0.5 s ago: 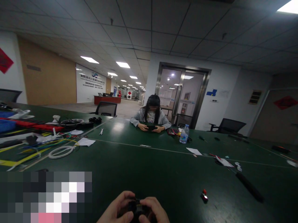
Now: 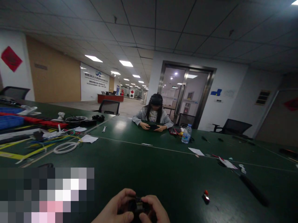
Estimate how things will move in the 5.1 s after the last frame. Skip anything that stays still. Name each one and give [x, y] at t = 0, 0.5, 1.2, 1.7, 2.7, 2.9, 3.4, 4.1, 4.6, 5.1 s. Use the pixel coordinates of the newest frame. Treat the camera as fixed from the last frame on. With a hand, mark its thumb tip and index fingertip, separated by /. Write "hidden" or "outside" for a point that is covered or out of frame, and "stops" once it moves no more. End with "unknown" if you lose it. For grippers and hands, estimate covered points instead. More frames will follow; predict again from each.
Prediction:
small silver metal component: hidden [139, 206] [139, 209] [158, 189] [160, 188] [160, 188] [159, 189] [159, 189] [158, 190] [152, 194]
left hand: [131, 216]/[137, 197] [132, 216]/[138, 196] [135, 218]/[138, 199] [133, 214]/[136, 196] [133, 211]/[137, 193] [133, 212]/[137, 193] [134, 213]/[136, 193] [133, 213]/[136, 191] [133, 211]/[136, 190] [134, 215]/[137, 194]

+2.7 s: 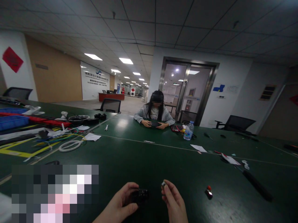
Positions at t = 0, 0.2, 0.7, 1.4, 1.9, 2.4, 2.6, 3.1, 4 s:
small silver metal component: [163, 184] [163, 184] [162, 185] [162, 185] [161, 185] [155, 189] [149, 198] [144, 203] [143, 197]
left hand: [138, 206]/[140, 188] [138, 207]/[140, 189] [139, 208]/[140, 188] [137, 207]/[140, 187] [138, 205]/[139, 186] [139, 209]/[141, 189] [139, 210]/[141, 189] [139, 214]/[141, 193] [139, 206]/[144, 191]
right hand: [165, 185]/[163, 181] [166, 185]/[163, 181] [165, 185]/[163, 181] [164, 185]/[161, 182] [163, 186]/[160, 182] [157, 191]/[156, 185] [149, 203]/[148, 196] [145, 210]/[143, 201] [148, 209]/[145, 194]

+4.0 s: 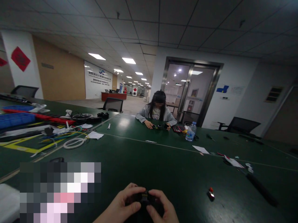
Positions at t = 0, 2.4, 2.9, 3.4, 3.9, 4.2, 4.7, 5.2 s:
black plastic module: [142, 199] [140, 191] [140, 191] [141, 190] [141, 190] [141, 192] [142, 192] [142, 189]
small silver metal component: [145, 196] [162, 185] [168, 182] [168, 183] stops
left hand: [141, 205]/[146, 190] [139, 201]/[141, 187] [140, 201]/[141, 186] [139, 197]/[140, 183] [140, 200]/[141, 186] [141, 201]/[140, 185] [140, 202]/[141, 186] [139, 199]/[141, 186]
right hand: [149, 209]/[147, 194] [166, 187]/[165, 182] [168, 184]/[168, 180] [170, 185]/[168, 179] [171, 184]/[167, 180] [169, 185]/[167, 180] [165, 186]/[163, 182] [165, 186]/[164, 182]

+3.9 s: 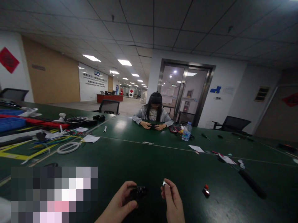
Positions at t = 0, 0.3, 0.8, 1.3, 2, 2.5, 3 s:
small silver metal component: [164, 184] [163, 185] [161, 185] [162, 184] [161, 186] [157, 187] [145, 200]
left hand: [137, 201]/[138, 187] [137, 203]/[137, 186] [137, 203]/[138, 187] [136, 201]/[138, 188] [137, 204]/[138, 186] [137, 205]/[138, 187] [138, 208]/[139, 191]
right hand: [167, 184]/[163, 181] [165, 185]/[164, 180] [162, 186]/[160, 183] [161, 186]/[161, 182] [160, 187]/[160, 181] [156, 191]/[155, 184] [146, 205]/[144, 196]

